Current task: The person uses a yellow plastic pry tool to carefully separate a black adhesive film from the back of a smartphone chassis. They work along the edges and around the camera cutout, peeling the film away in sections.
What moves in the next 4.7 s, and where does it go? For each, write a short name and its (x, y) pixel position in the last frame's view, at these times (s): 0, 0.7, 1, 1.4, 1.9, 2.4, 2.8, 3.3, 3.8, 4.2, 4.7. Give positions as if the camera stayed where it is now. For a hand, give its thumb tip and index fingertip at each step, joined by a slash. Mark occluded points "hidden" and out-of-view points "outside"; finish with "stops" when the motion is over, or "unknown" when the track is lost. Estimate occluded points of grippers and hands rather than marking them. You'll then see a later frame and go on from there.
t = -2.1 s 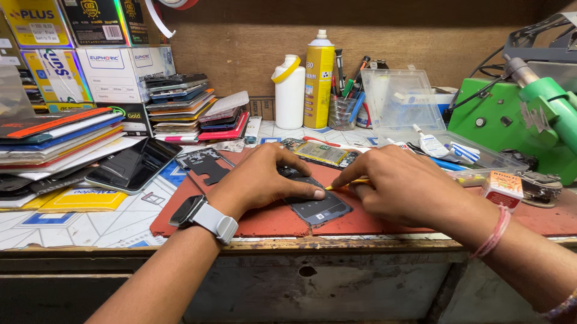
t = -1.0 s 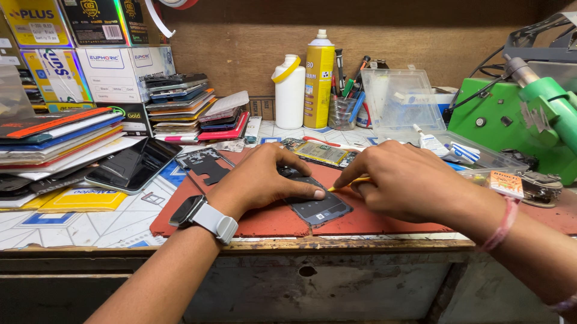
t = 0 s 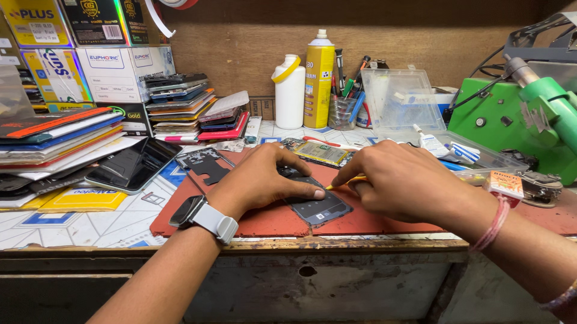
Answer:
yellow plastic pry tool: (357, 179) (357, 179) (364, 178) (365, 143) (367, 137) (358, 146) (352, 163) (371, 155) (359, 164) stops
right hand: (354, 188)/(339, 188) (355, 187)/(336, 185) (365, 182)/(343, 172) (380, 134)/(348, 128) (358, 132)/(345, 145) (342, 153)/(331, 152) (357, 169)/(336, 159) (357, 166)/(351, 157) (344, 178)/(336, 178) (338, 183)/(335, 178) (341, 188)/(334, 184)

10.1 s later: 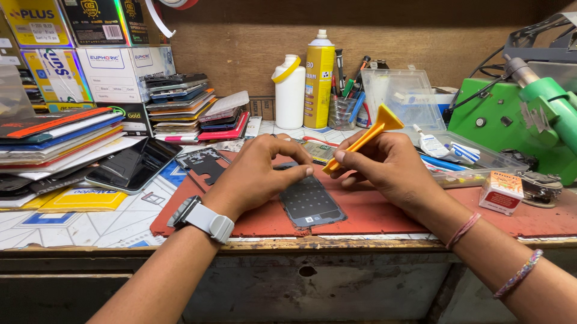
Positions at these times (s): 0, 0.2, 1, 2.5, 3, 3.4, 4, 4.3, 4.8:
yellow plastic pry tool: (362, 141) (360, 145) (347, 146) (332, 148) stops
left hand: (310, 172)/(309, 167) (314, 183)/(302, 179) (318, 201)/(319, 181) (326, 208)/(319, 186) stops
right hand: (344, 154)/(338, 159) (342, 157)/(337, 156) (347, 165)/(335, 148) (327, 164)/(322, 165) stops

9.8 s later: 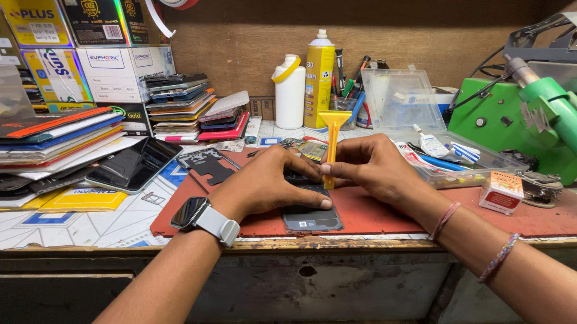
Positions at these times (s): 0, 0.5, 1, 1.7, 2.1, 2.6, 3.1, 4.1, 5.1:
right hand: (326, 169)/(322, 167) (326, 170)/(321, 166) (325, 171)/(323, 169) (325, 170)/(325, 168) (327, 167)/(327, 167) (330, 165)/(327, 149) (327, 168)/(322, 151) (327, 169)/(324, 158) (325, 170)/(322, 161)

